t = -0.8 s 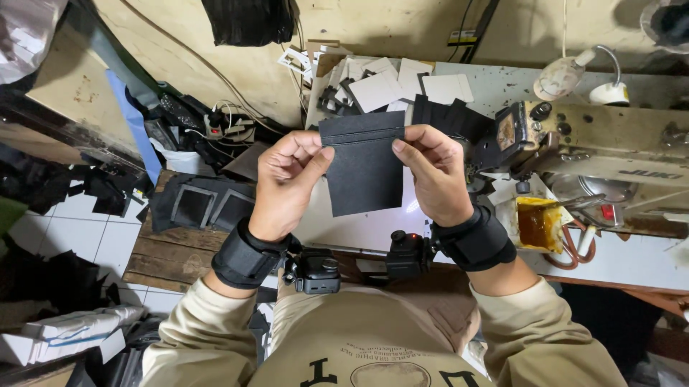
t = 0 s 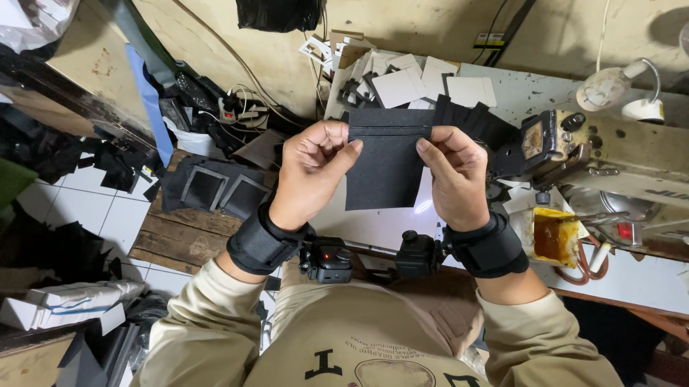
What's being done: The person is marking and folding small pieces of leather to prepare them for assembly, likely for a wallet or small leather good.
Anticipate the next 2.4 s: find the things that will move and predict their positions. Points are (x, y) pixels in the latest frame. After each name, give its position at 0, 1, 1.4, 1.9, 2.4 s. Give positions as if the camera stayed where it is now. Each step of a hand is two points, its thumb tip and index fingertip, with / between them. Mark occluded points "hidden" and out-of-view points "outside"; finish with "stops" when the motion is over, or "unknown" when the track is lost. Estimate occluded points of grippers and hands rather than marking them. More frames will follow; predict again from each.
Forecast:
left hand: (359, 147)/(354, 145) (356, 149)/(349, 130) (356, 150)/(353, 143) (358, 150)/(352, 149) (360, 148)/(360, 142)

